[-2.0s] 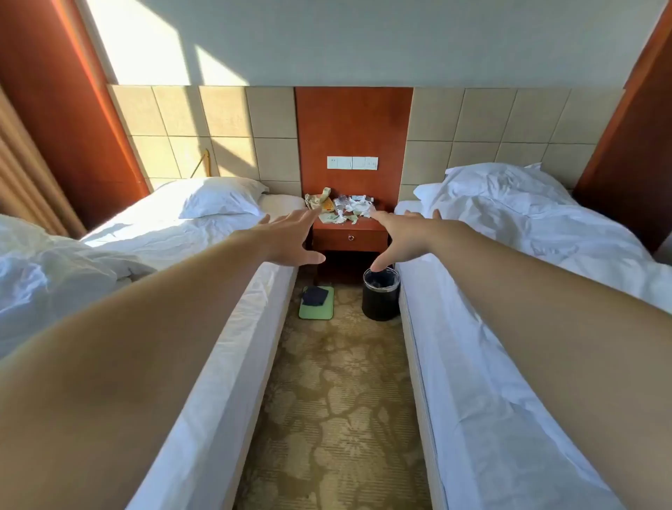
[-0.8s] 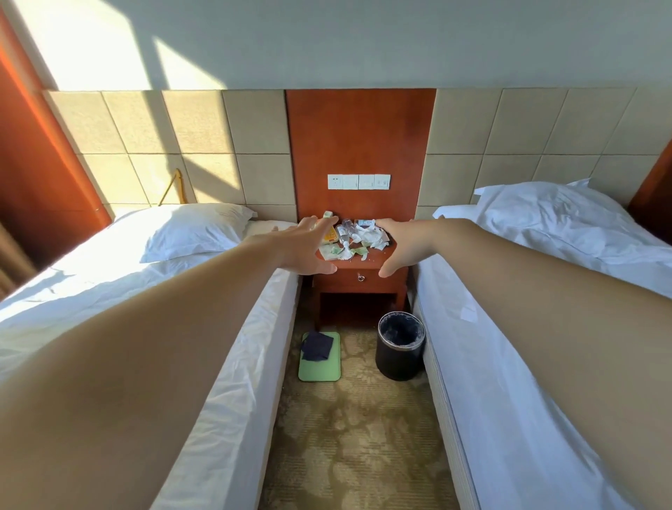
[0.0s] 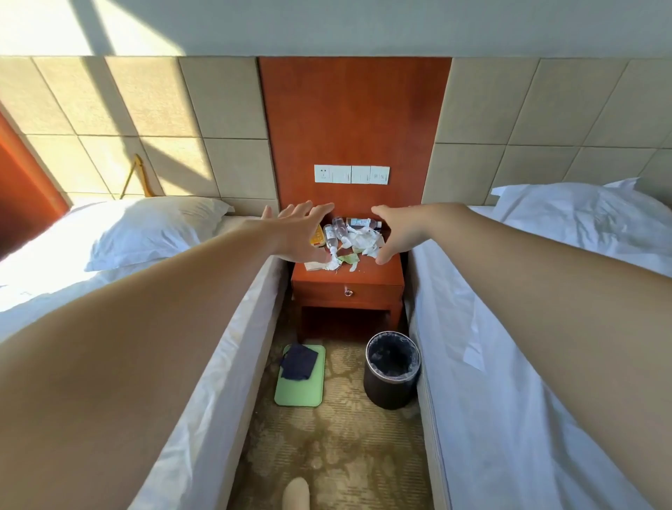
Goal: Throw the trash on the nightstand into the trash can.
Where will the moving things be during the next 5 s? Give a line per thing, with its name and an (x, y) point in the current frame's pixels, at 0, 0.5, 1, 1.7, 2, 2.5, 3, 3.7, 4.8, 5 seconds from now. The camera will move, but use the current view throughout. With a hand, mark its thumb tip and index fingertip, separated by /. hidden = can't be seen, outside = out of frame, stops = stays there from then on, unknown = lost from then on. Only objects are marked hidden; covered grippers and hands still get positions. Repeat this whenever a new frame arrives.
black trash can with liner: (392, 367) (392, 367) (392, 367) (392, 367) (392, 367) (392, 367) (392, 367) (392, 367) (369, 350) (365, 346)
light green wrapper: (350, 259) (350, 259) (350, 259) (350, 259) (350, 259) (350, 259) (362, 257) (393, 339) (355, 363) (355, 363)
small white paper scrap: (354, 266) (354, 266) (354, 266) (354, 266) (354, 266) (352, 271) (372, 306) (402, 359) (360, 374) (360, 374)
left hand: (334, 256)/(333, 198) (326, 210)/(333, 176) (347, 206)/(352, 180) (353, 250)/(352, 237) (349, 259)/(350, 249) (343, 259)/(342, 252) (354, 253)/(357, 251) (388, 329)/(388, 326) (350, 334)/(349, 335) (348, 334)/(345, 331)
right hand: (374, 261)/(373, 203) (357, 219)/(367, 188) (384, 210)/(387, 191) (391, 246)/(387, 240) (379, 258)/(375, 256) (350, 267)/(353, 259) (370, 261)/(367, 261) (401, 342)/(400, 339) (383, 349)/(383, 343) (379, 344)/(378, 339)

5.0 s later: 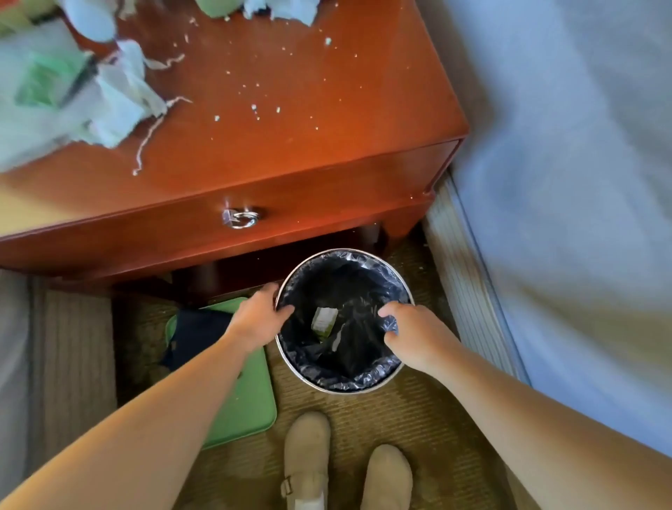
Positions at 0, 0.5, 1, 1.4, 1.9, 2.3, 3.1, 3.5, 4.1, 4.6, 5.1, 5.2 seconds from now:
small crumpled white tissue: (123, 95) (123, 95) (123, 95) (169, 105) (274, 122) (351, 250) (342, 308) stops
large white tissue: outside outside outside outside outside outside outside outside outside outside (306, 60) (294, 37)
left hand: (291, 307)/(283, 294) (229, 217)/(241, 195) (102, 137)/(70, 88) (128, 130)/(125, 117) (199, 106)/(204, 104) (333, 254)/(334, 251) (319, 243)/(329, 224) (210, 5)/outside (227, 1)/outside (231, 18)/outside outside outside
right hand: (385, 327)/(377, 302) (321, 246)/(301, 249) (182, 132)/(124, 64) (164, 99)/(164, 100) (262, 81)/(268, 85) (364, 228)/(363, 234) (371, 238)/(360, 239) (323, 29)/(314, 2) (293, 35)/outside (330, 20)/(311, 26) (354, 64)/outside (347, 13)/outside

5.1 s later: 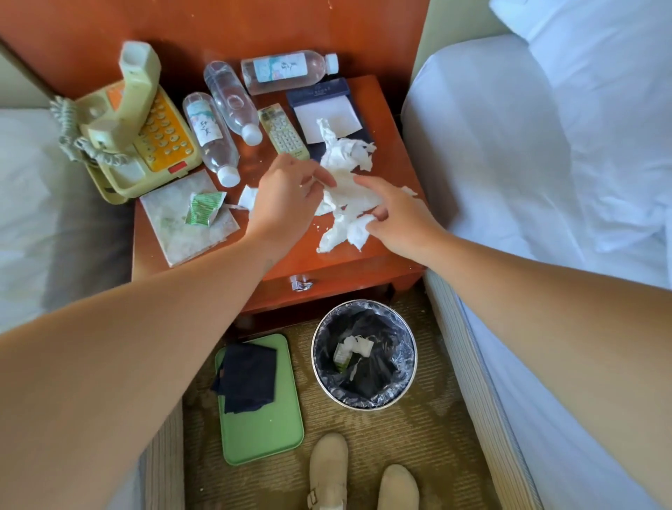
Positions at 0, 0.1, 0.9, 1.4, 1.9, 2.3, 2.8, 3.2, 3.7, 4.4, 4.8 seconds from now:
black trash can with liner: (364, 354) (364, 354) (364, 354) (364, 354) (364, 354) (364, 354) (364, 354) (364, 354) (364, 354) (361, 354) (369, 383)
large white tissue: (346, 205) (341, 196) (359, 263) (354, 336) (371, 391) stops
crumpled white tissue: (346, 152) (346, 152) (346, 152) (346, 152) (346, 152) (346, 152) (339, 174) (344, 214) (367, 327) (377, 380) (377, 380)
left hand: (311, 180)/(333, 182) (307, 166)/(328, 167) (347, 319)/(347, 313) (354, 368)/(353, 347) (339, 321)/(322, 307) (345, 314)/(353, 303) (323, 187)/(303, 163) (332, 210)/(329, 199) (356, 326)/(352, 317) (319, 344)/(312, 325) (324, 362)/(327, 349)
right hand: (374, 219)/(356, 172) (371, 199)/(359, 168) (381, 301)/(375, 294) (391, 370)/(380, 344) (379, 326)/(367, 314) (389, 309)/(376, 306) (353, 196)/(349, 154) (353, 215)/(345, 196) (382, 328)/(371, 315) (400, 350)/(406, 330) (415, 377)/(419, 345)

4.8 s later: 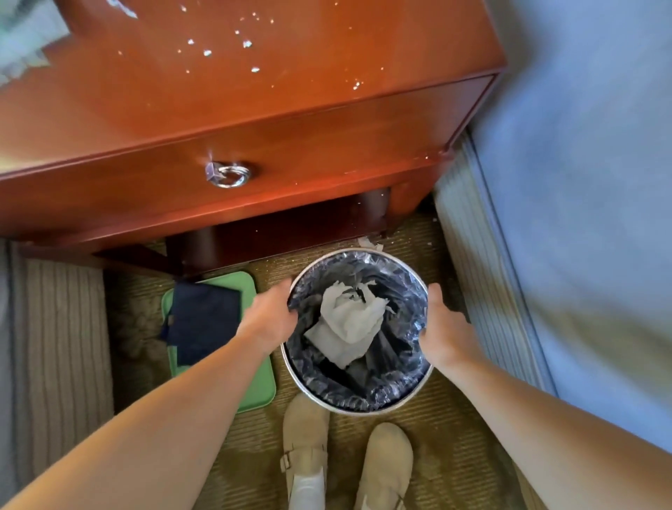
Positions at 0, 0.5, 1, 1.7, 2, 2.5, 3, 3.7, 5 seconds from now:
black trash can with liner: (358, 331) (367, 361) (367, 361) (367, 361) (367, 361) (367, 361) (367, 357) (373, 331) (398, 298)
tiny torn tissue scrap: (370, 244) (370, 244) (370, 244) (375, 248) (376, 259) (394, 268) hidden hidden hidden
left hand: (291, 307)/(297, 289) (337, 292)/(322, 289) (339, 269)/(367, 255) (356, 267)/(371, 244) (360, 269)/(374, 257) (359, 274)/(388, 268) (323, 350)/(324, 315) (309, 321)/(307, 326) outside/(26, 67)
right hand: (421, 327)/(428, 283) (399, 332)/(427, 303) (414, 280)/(384, 258) (391, 273)/(370, 248) (395, 278)/(373, 257) (422, 281)/(392, 264) (420, 347)/(413, 326) (442, 337)/(441, 338) (230, 39)/(202, 42)

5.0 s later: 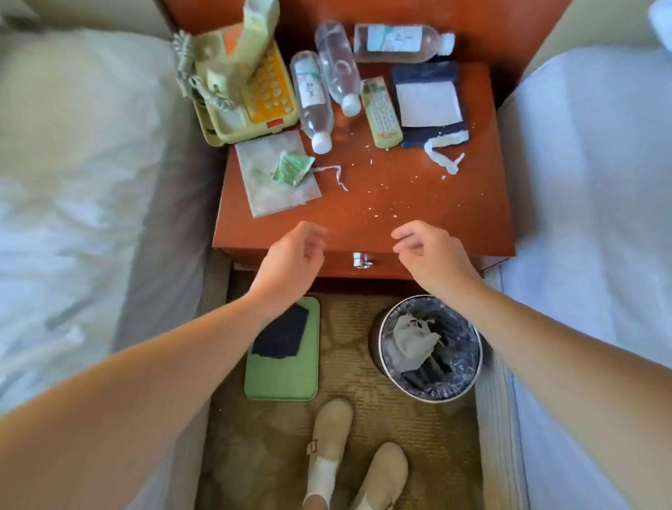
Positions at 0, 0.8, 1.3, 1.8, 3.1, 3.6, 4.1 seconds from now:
flat white napkin with green packet: (278, 172) (292, 182) (344, 197) (434, 299) (414, 341) stops
thin twisted tissue thread: (333, 172) (333, 172) (333, 172) (333, 172) (333, 172) (333, 172) (373, 202)
torn white tissue strip: (444, 150) (444, 150) (444, 150) (444, 150) (444, 150) (444, 150) (434, 169)
left hand: (317, 246)/(327, 233) (268, 193)/(261, 186) (319, 212)/(316, 200) (416, 318)/(419, 307) (434, 260)/(440, 251) (358, 211)/(370, 181) (365, 195)/(365, 196)
right hand: (404, 245)/(390, 236) (298, 154)/(322, 172) (367, 185)/(372, 193) (475, 305)/(478, 309) (515, 276)/(510, 265) (467, 179)/(473, 148) (438, 164)/(439, 160)

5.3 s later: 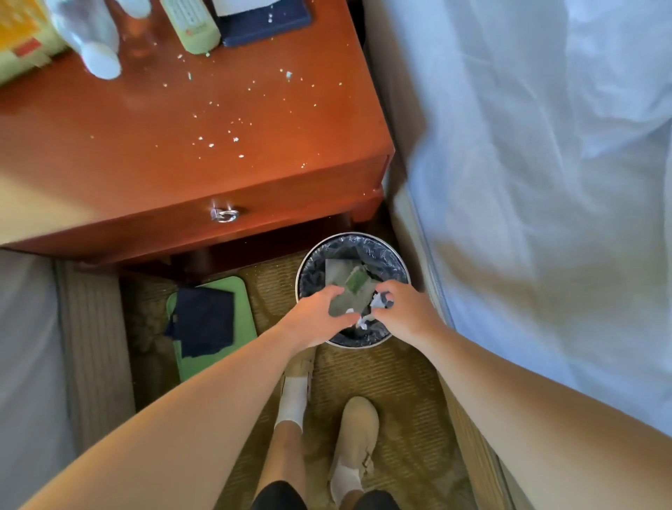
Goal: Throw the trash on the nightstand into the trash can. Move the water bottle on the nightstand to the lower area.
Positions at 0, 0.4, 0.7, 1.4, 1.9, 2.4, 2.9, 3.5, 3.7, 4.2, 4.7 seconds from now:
thin twisted tissue thread: (357, 317) (321, 270) hidden hidden hidden hidden hidden hidden hidden hidden hidden
clear water bottle with white cap: (82, 26) (82, 26) (82, 26) (84, 10) outside (207, 137) (225, 292) (243, 282) (227, 256) (211, 240) (213, 232)
left hand: (361, 312)/(345, 284) (307, 222)/(309, 206) (198, 80)/(204, 79) outside (54, 8)/outside (208, 211)/(164, 158) (254, 348)/(220, 329) (252, 317)/(240, 299) (242, 291)/(225, 278) (216, 271)/(204, 255) (215, 265)/(203, 248)
right hand: (374, 307)/(375, 284) (355, 204)/(344, 199) (278, 67)/(266, 70) (58, 37)/(115, 25) outside outside/(158, 37) (180, 273)/(199, 250) (223, 283)/(225, 269) (205, 275)/(222, 244) (202, 266)/(204, 241) (205, 262)/(209, 234)

